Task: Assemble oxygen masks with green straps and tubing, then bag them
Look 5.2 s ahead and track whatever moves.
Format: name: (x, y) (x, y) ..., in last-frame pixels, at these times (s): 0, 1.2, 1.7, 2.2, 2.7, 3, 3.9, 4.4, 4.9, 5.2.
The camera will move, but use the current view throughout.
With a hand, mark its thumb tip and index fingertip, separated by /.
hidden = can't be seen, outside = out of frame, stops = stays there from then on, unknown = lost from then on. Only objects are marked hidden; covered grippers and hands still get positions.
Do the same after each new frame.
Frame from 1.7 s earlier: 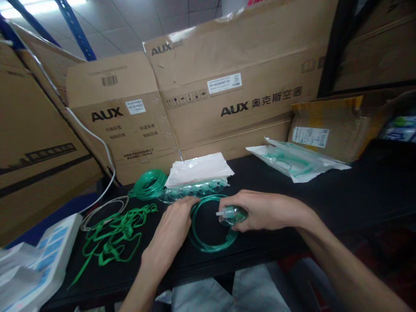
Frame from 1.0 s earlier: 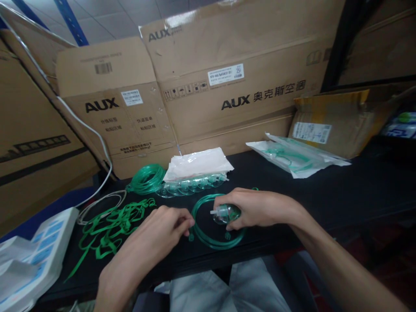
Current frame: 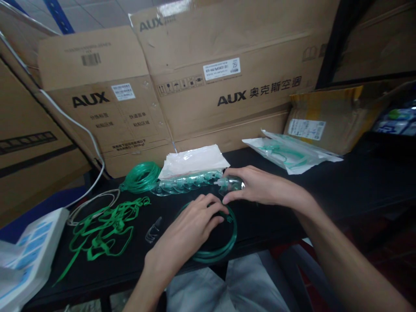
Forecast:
clear oxygen mask with green strap: (231, 184) (225, 193) (224, 198) (226, 199) (222, 201) (223, 198) (222, 204) (225, 196) (225, 201) (225, 201)
coiled green oxygen tube: (211, 231) (203, 234) (203, 236) (206, 235) stops
left hand: (221, 219)/(227, 211) (207, 199)/(213, 197) (208, 199)/(210, 196) (205, 202)/(211, 202) (210, 205)/(214, 204) (210, 203)/(214, 202) (207, 198)/(214, 199) (206, 200)/(216, 201) (212, 205)/(219, 205) (213, 204)/(220, 203)
right hand: (221, 201)/(224, 186) (212, 204)/(217, 199) (208, 199)/(218, 207) (213, 206)/(220, 206) (227, 209)/(214, 197) (223, 207)/(214, 195) (212, 201)/(223, 213) (220, 205)/(216, 196) (230, 210)/(216, 198) (227, 210)/(217, 198)

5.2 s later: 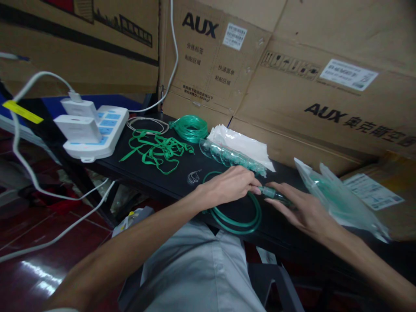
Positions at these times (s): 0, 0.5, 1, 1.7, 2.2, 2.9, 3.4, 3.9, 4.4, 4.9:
clear oxygen mask with green strap: (274, 194) (267, 196) (276, 198) (283, 200) (290, 181) (301, 186) (299, 184) (311, 184) (322, 188) (384, 192)
coiled green oxygen tube: (234, 205) (233, 206) (233, 205) (243, 197) (256, 182) (270, 166) (271, 169) (285, 169) (295, 162) (345, 176)
left hand: (257, 188)/(260, 193) (256, 186)/(253, 187) (227, 183)/(221, 175) (240, 170)/(243, 166) (252, 153)/(250, 155) (268, 166)/(264, 164) (267, 169)/(264, 167) (263, 163)/(267, 160) (286, 158)/(282, 154) (301, 185)/(283, 192)
right hand: (271, 202)/(264, 187) (263, 185)/(261, 202) (267, 187)/(261, 196) (266, 188)/(272, 195) (278, 176)/(269, 174) (294, 168)/(288, 170) (293, 165)/(289, 164) (324, 163)/(308, 164) (338, 163)/(318, 165) (384, 166)/(366, 171)

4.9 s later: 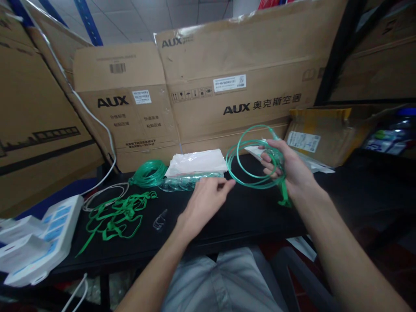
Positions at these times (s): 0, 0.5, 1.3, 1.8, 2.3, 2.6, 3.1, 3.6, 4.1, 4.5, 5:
clear oxygen mask with green strap: (276, 158) (277, 160) (277, 158) (279, 158) (281, 157) (263, 171) (253, 203) (252, 205) (240, 214) (244, 214) (241, 209)
coiled green oxygen tube: (254, 159) (257, 161) (258, 161) (259, 160) (255, 163) (237, 180) (230, 215) (231, 211) (225, 231) (231, 236) (231, 231)
white and clear packaging bag: (196, 162) (195, 163) (195, 163) (203, 159) (202, 164) (193, 170) (190, 173) (193, 174) (200, 171) (210, 172) (216, 174)
left hand: (236, 180)/(234, 190) (233, 164)/(223, 161) (228, 163)/(226, 159) (206, 150)/(209, 147) (198, 159)/(198, 162) (199, 178)/(200, 171) (203, 188)/(205, 190) (207, 189)/(211, 189) (213, 194)/(218, 187) (218, 197)/(222, 191) (223, 203)/(229, 197)
right hand: (265, 141)/(261, 149) (265, 142)/(260, 150) (266, 141)/(262, 150) (268, 140)/(262, 148) (268, 137)/(258, 148) (247, 150)/(239, 160) (241, 182)/(233, 191) (245, 185)/(239, 192) (227, 194)/(229, 220) (228, 196)/(234, 215) (232, 191)/(229, 200)

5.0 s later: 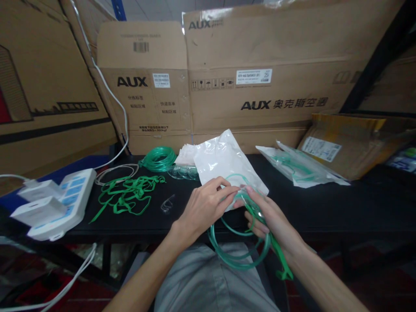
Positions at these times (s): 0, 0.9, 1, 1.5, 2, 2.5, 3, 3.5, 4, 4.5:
clear oxygen mask with green strap: (252, 204) (253, 205) (251, 203) (244, 200) (245, 194) (246, 194) (245, 195) (245, 194) (242, 193) (241, 191)
coiled green oxygen tube: (239, 224) (238, 224) (239, 225) (234, 224) (235, 223) (236, 222) (234, 207) (233, 202) stops
white and clear packaging bag: (228, 167) (224, 167) (222, 171) (214, 173) (219, 172) (222, 175) (225, 177) (224, 172) stops
left hand: (233, 196)/(239, 191) (242, 204)/(248, 194) (240, 205)/(248, 191) (231, 197)/(237, 185) (242, 201)/(248, 190) (252, 213)/(256, 197) (250, 244)/(253, 225) (247, 209)/(240, 200) (240, 202)/(240, 188) (237, 195)/(240, 189)
right hand: (245, 186)/(238, 194) (249, 187)/(246, 201) (250, 188)/(245, 203) (245, 194)/(235, 196) (240, 198)/(238, 192) (248, 198)/(247, 194) (249, 196)/(245, 195) (246, 200)/(245, 191) (245, 198)/(243, 186) (244, 198)/(242, 186)

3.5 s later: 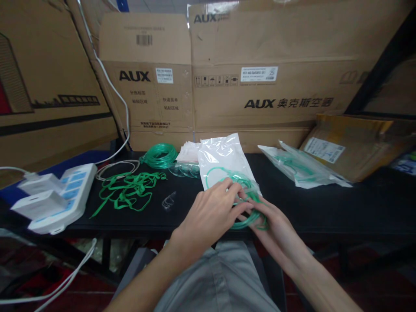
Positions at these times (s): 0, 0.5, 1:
left hand: (249, 208)/(242, 199) (242, 201)/(242, 187) (239, 193)/(242, 188)

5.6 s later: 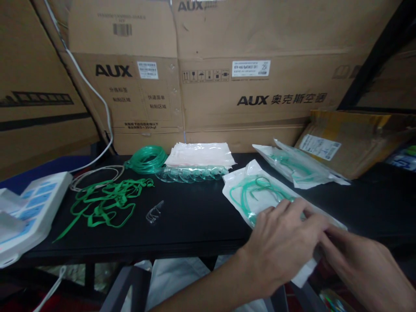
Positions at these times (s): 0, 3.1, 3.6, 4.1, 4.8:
clear oxygen mask with green strap: (266, 194) (325, 136) (303, 152) stops
coiled green oxygen tube: (259, 200) (316, 133) (297, 150) stops
white and clear packaging bag: (273, 208) (327, 139) (308, 154) stops
right hand: (315, 230)/(306, 233) (351, 148)/(354, 142) (315, 172)/(314, 181) (219, 169)/(213, 166) (222, 175)/(220, 173)

